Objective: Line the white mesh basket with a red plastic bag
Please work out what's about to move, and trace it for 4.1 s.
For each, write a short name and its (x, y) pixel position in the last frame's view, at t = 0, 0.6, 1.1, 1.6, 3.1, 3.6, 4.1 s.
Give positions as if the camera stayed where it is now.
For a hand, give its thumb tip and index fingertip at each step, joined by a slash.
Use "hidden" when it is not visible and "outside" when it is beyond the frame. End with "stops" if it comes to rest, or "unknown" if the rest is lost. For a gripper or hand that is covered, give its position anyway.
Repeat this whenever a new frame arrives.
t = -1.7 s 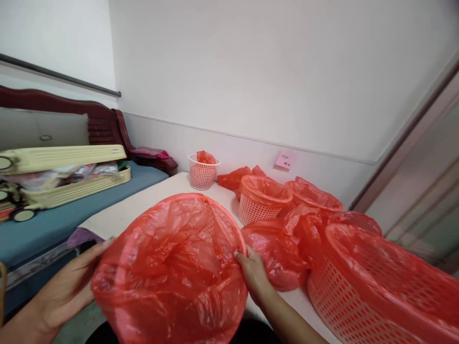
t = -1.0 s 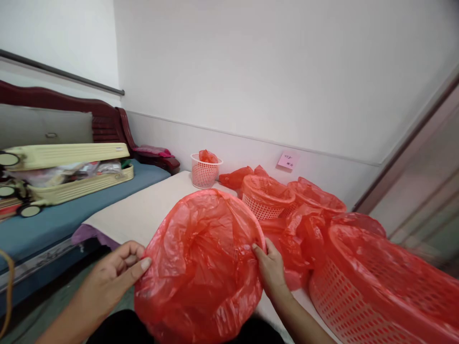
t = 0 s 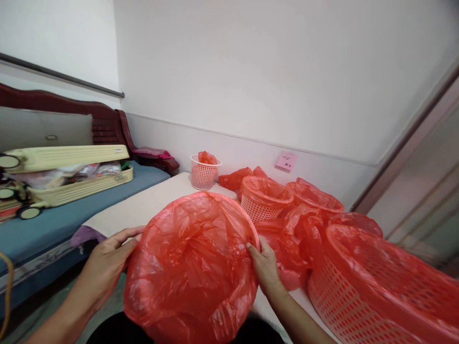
white mesh basket: (196, 266) (204, 251) (203, 235) (201, 229) hidden hidden (191, 244)
red plastic liner bag: (192, 266) (202, 253) (203, 234) (201, 228) hidden hidden (190, 241)
left hand: (149, 237)/(149, 226) (163, 255)/(160, 245) (164, 242)/(164, 240) (168, 236)/(172, 233) unknown
right hand: (247, 242)/(246, 241) (248, 241)/(246, 239) (242, 229)/(241, 230) (253, 217)/(251, 219) unknown

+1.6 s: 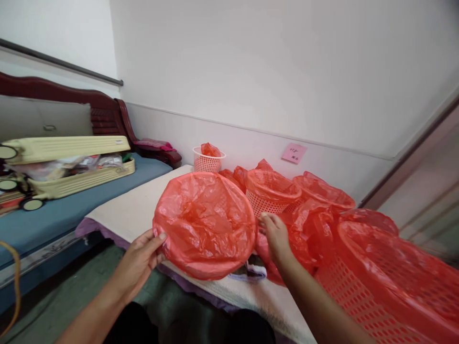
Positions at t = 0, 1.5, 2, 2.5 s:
white mesh basket: (205, 226) hidden hidden (194, 242)
red plastic liner bag: (205, 225) hidden hidden (193, 238)

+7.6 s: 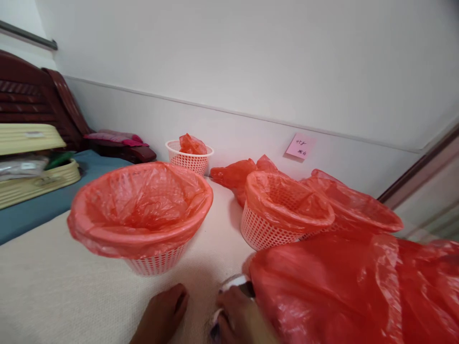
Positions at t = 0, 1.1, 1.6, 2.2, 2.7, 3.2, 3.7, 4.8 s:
crumpled red plastic bag: (235, 177) hidden hidden (226, 170) (221, 202) (213, 288) (218, 275) (220, 274)

